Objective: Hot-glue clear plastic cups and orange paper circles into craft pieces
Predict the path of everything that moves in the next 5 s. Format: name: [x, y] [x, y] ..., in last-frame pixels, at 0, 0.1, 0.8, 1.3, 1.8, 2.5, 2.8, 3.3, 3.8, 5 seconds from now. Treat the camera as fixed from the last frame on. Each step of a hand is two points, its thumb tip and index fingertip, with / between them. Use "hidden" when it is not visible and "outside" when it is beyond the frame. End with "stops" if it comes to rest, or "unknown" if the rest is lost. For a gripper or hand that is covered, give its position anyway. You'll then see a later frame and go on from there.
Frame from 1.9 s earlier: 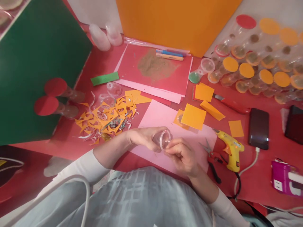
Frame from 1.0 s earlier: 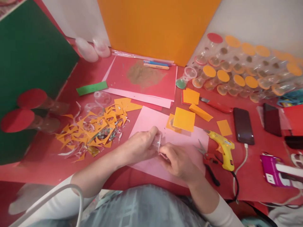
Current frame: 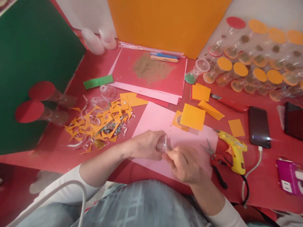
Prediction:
clear plastic cup piece: [163, 144] [162, 143] [163, 147] [164, 149] [163, 144] [165, 145] [165, 148] [163, 145] [165, 147] [160, 134]
left hand: [160, 158]/[166, 145] [161, 157]/[166, 144] [159, 160]/[167, 148] [163, 166]/[168, 156] [159, 157]/[165, 142] [163, 152]/[164, 143] [162, 159]/[168, 151] [162, 155]/[164, 146] [162, 158]/[167, 148] [165, 147]/[164, 138]
right hand: [166, 155]/[168, 160] [164, 157]/[167, 158] [165, 156]/[171, 168] [164, 167]/[167, 164] [165, 155]/[168, 159] [168, 151]/[174, 165] [168, 156]/[173, 169] [162, 159]/[167, 150] [166, 153]/[173, 169] [176, 151]/[169, 153]

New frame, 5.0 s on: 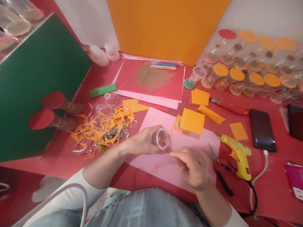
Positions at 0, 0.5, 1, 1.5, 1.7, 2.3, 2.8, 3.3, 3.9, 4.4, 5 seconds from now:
clear plastic cup piece: [162, 139] [165, 136] [162, 131] [163, 133] [165, 133] [161, 131] [160, 132] [160, 134] [160, 134] [159, 132] [161, 135]
yellow hot glue gun: [239, 153] [239, 153] [239, 153] [237, 148] [237, 149] [212, 164] [193, 156] [193, 154] stops
left hand: [167, 152]/[166, 142] [164, 145]/[168, 132] [161, 139]/[162, 135] [167, 136]/[167, 133] [167, 137]/[167, 133] [168, 135]/[163, 129] [164, 137]/[163, 131] [166, 139]/[163, 132] [169, 140]/[165, 133] [170, 139]/[164, 133] [172, 142]/[166, 136]
right hand: [177, 155]/[170, 157] [178, 145]/[167, 145] [155, 145]/[144, 138] [241, 153]/[242, 157] [236, 152]/[237, 155] [204, 173]/[203, 176] [190, 164]/[186, 168] [190, 161]/[186, 165] [190, 161]/[187, 167] [189, 162]/[185, 166] [191, 161]/[188, 166]

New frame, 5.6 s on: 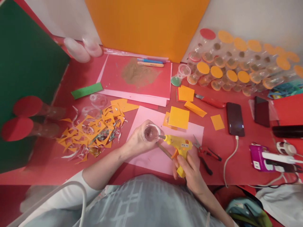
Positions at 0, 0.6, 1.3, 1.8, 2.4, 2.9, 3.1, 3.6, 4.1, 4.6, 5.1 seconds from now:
yellow hot glue gun: [181, 148] [180, 148] [181, 148] [182, 148] [181, 148] [185, 149] [205, 149] [228, 140] [219, 139] stops
thin brown stick tool: [166, 152] [166, 152] [166, 152] [166, 152] [166, 152] [166, 152] [166, 152] [166, 152] [166, 152] [161, 149] [168, 140]
left hand: [161, 138]/[155, 133] [160, 139]/[154, 132] [161, 142]/[157, 136] [162, 144]/[158, 138] [161, 143]/[158, 137] [162, 143]/[157, 137] [160, 138]/[154, 131] [161, 137]/[157, 129] [159, 136]/[156, 129] [158, 133]/[153, 127] [157, 131]/[155, 126]
right hand: [177, 154]/[175, 158] [177, 156]/[173, 158] [177, 155]/[176, 160] [177, 155]/[176, 158] [177, 155]/[174, 158] [180, 156]/[179, 159] [200, 153]/[197, 159] [219, 143]/[220, 148] [222, 144]/[224, 145] [161, 148]/[160, 147] [168, 139]/[166, 140]

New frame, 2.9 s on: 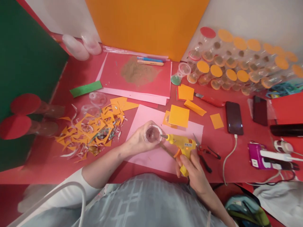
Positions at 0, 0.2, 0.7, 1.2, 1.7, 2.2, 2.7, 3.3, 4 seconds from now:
clear plastic cup piece: [152, 134] [152, 131] [155, 130] [156, 131] [154, 130] stops
yellow hot glue gun: [185, 147] [205, 147] [228, 139] [219, 138] stops
thin brown stick tool: [168, 151] [168, 151] [168, 151] [168, 151] [161, 148] [168, 139] stops
left hand: [162, 141]/[157, 135] [161, 136]/[154, 130] [162, 136]/[157, 128] [159, 135]/[156, 127] [158, 132]/[153, 125] [157, 130]/[155, 125] stops
right hand: [180, 154]/[179, 158] [200, 151]/[197, 157] [219, 141]/[220, 146] [222, 142]/[224, 144] [161, 146]/[160, 146] [168, 137]/[166, 139] [168, 137]/[164, 139] stops

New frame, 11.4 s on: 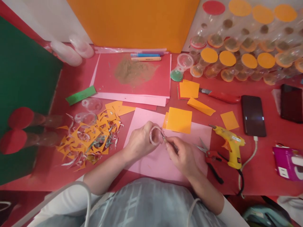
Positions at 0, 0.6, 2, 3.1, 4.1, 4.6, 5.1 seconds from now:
thin brown stick tool: [170, 144] [170, 144] [166, 150] [167, 152] stops
left hand: [157, 135]/[156, 131] [157, 135]/[155, 130] [160, 141]/[155, 132] [160, 140]/[159, 133] [160, 139]/[155, 132] [161, 144]/[158, 134] [160, 142]/[157, 131]
right hand: [168, 143]/[164, 145] [168, 144]/[165, 146] [166, 142]/[166, 143] [163, 134]/[160, 138] [162, 134]/[164, 144] [163, 136]/[168, 146] [163, 135]/[166, 144]

